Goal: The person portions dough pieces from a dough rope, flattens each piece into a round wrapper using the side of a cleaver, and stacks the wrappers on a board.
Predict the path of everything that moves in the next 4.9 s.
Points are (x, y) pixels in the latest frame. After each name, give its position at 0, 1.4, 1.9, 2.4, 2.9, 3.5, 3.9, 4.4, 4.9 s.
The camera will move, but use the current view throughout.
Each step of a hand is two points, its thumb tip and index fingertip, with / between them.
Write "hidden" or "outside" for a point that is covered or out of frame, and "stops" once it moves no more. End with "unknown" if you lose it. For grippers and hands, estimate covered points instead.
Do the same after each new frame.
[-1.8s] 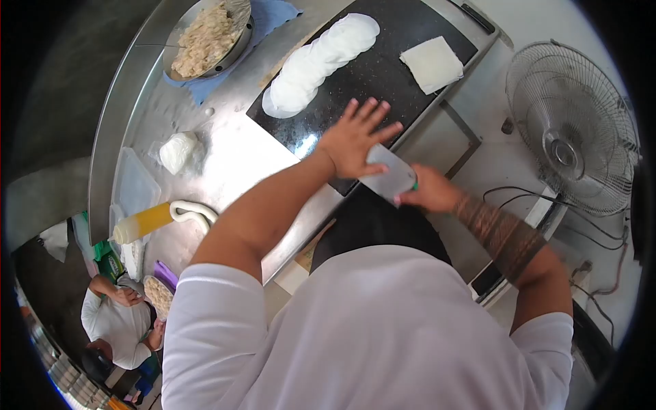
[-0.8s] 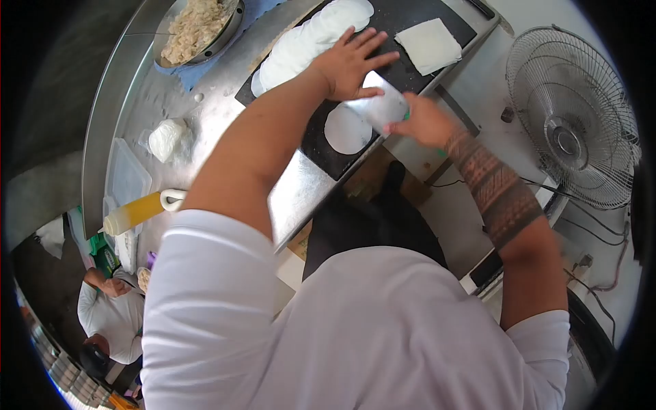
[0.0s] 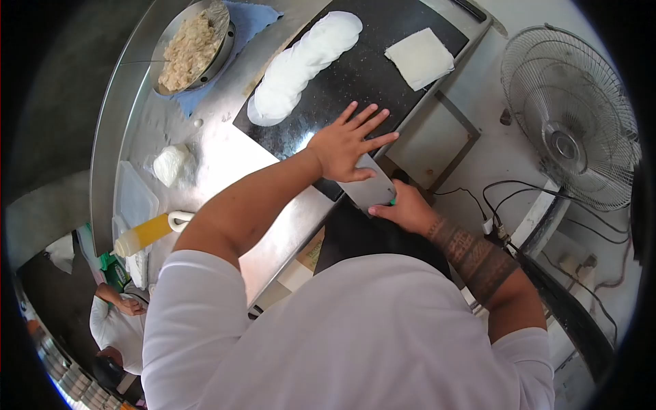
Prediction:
cleaver with green handle: (369, 188) (344, 198) (384, 187) (322, 175) (255, 222) (224, 241) (371, 158) (425, 115) (425, 97)
round white dough wrapper: hidden (344, 135) (343, 20) hidden hidden hidden hidden hidden hidden
round white dough wrapper: hidden hidden hidden hidden hidden (205, 264) (267, 221) hidden hidden
left hand: (373, 171)/(396, 133) (330, 114)/(329, 92) (317, 23)/(312, 11) (234, 225)/(208, 235) (224, 243)/(215, 245) (220, 247)/(212, 246) (287, 199)/(281, 191) (375, 159)/(366, 122) (399, 147)/(384, 96)
right hand: (374, 210)/(383, 185) (368, 224)/(379, 211) (405, 224)/(413, 211) (353, 204)/(355, 187) (286, 230)/(285, 214) (249, 232)/(246, 225) (385, 194)/(395, 187) (440, 153)/(449, 149) (433, 131)/(435, 130)

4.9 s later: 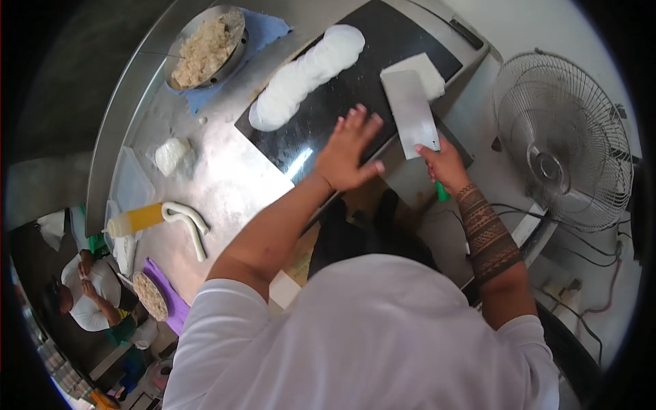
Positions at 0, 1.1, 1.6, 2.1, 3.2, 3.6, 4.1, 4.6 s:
cleaver with green handle: (413, 117) (356, 175) (357, 134) (370, 132) (382, 140) (384, 188) (337, 178) (400, 177)
round white dough wrapper: hidden (327, 160) (327, 160) (327, 160) (327, 160) (329, 168) (313, 172) (359, 30)
left hand: (382, 160)/(372, 112) (358, 160)/(370, 121) (360, 124)/(373, 85) (374, 117)/(385, 82) (384, 117)/(400, 89) (364, 146)/(344, 151) (319, 146)/(320, 133) (349, 13)/(344, 2)
right hand: (418, 148)/(421, 148) (363, 195)/(374, 175) (364, 157)/(379, 136) (376, 156)/(390, 135) (387, 164)/(398, 145) (404, 217)/(415, 202) (345, 195)/(362, 178) (407, 214)/(416, 203)

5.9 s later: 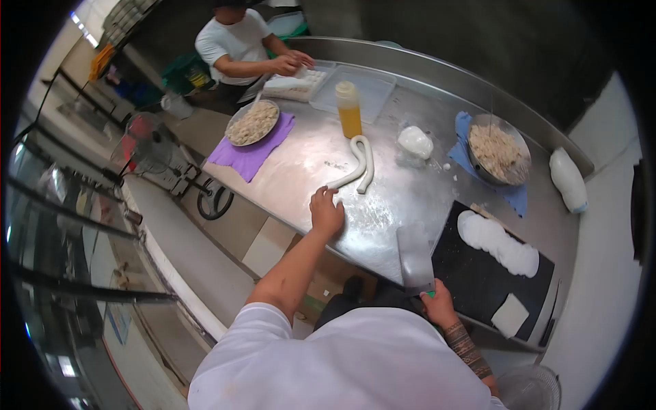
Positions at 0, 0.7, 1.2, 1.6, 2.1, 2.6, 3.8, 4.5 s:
cleaver with green handle: (416, 261) (441, 288) (430, 274) (422, 253) (418, 227) stops
white dough rope: (362, 157) (365, 159) (398, 172) (401, 175) (398, 170) stops
left hand: (338, 202)/(334, 190) (372, 188)/(363, 182) (366, 229)/(364, 218) (356, 226)/(358, 217) (357, 221)/(360, 212) (275, 211)/(296, 220) (344, 313)/(390, 315) (290, 275)/(334, 269)
right hand: (422, 292)/(424, 284) (431, 321)/(437, 314) (433, 309)/(438, 298) (420, 289)/(430, 275) (398, 264)/(406, 247) (530, 288)/(588, 261) unknown

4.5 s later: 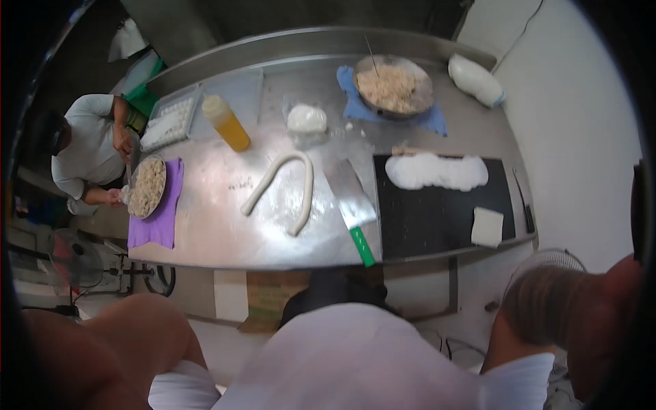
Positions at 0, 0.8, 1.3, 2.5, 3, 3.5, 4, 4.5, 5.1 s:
cleaver with green handle: (351, 200) (351, 200) (351, 200) (349, 199) (297, 234) (297, 243) (429, 277) (442, 281) (474, 247)
round white dough wrapper: hidden hidden hidden hidden hidden (283, 224) (377, 238) hidden hidden
left hand: (232, 396)/(270, 377) outside/(305, 397) (249, 400)/(288, 362) (305, 233)/(295, 221) (287, 230)/(283, 220) (286, 227)/(281, 219) (373, 241)/(378, 233) (423, 259)/(428, 239) (453, 242)/(458, 205)

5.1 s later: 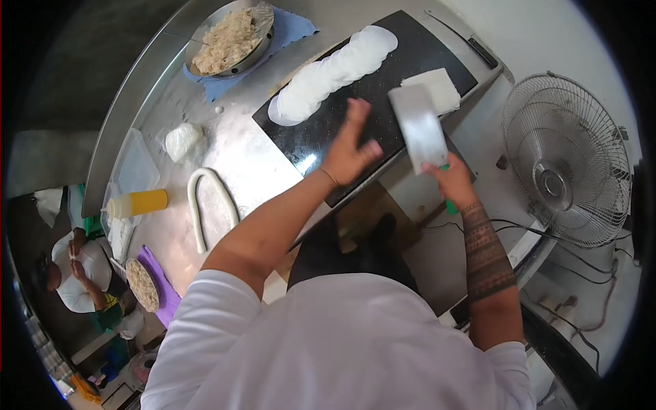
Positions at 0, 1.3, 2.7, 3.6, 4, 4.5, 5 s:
cleaver with green handle: (420, 131) (382, 171) (380, 167) (387, 168) (391, 150) (386, 152) (393, 172)
left hand: (382, 148)/(363, 100) (382, 157)/(398, 122) (376, 153)/(404, 119) (390, 150)/(415, 121) (363, 97)/(373, 83) (360, 119)/(365, 108) (343, 148)/(340, 137)
right hand: (423, 164)/(429, 162) (383, 191)/(394, 171) (372, 188)/(386, 167) (385, 188)/(397, 170) (398, 184)/(412, 182) (385, 188)/(399, 181) (393, 211)/(406, 202)

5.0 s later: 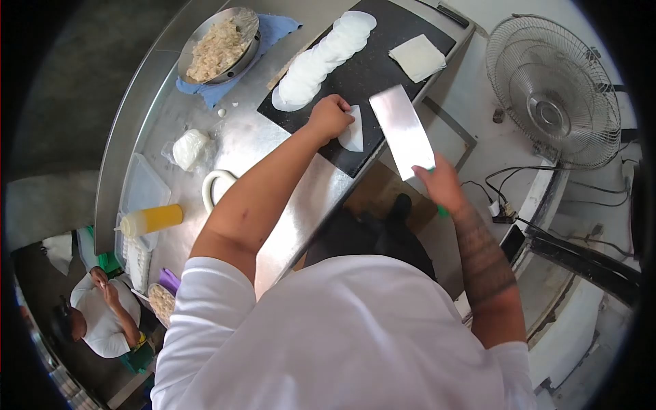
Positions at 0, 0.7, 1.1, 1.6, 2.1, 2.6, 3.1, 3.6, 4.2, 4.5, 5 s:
cleaver with green handle: (403, 134) (408, 154) (458, 127) (433, 110) (359, 148) (329, 186) (327, 117) (354, 41) (410, 4) stops
thin knife with black handle: (443, 10) (443, 10) (443, 10) (443, 10) (443, 10) (443, 10) (443, 10) (436, 4) (435, 1) (424, 4) (438, 13)
round white dough wrapper: (351, 129) (317, 82) outside hidden hidden hidden hidden hidden hidden hidden hidden
left hand: (351, 121)/(346, 112) (319, 102)/(317, 84) outside (367, 106)/(364, 96) (343, 162)/(319, 154) (235, 134)/(243, 134) (336, 200)/(340, 197) (376, 85)/(361, 86) (406, 21)/(395, 21) (400, 12)/(387, 11) (399, 11)/(387, 10)
right hand: (413, 167)/(422, 158) (417, 187)/(420, 185) (464, 159)/(466, 160) (454, 138)/(455, 134) (377, 178)/(383, 173) (358, 218)/(361, 200) (340, 160)/(341, 157) (437, 19)/(439, 9) (447, 16)/(447, 9) (450, 22)/(444, 18) (445, 12)/(441, 11)

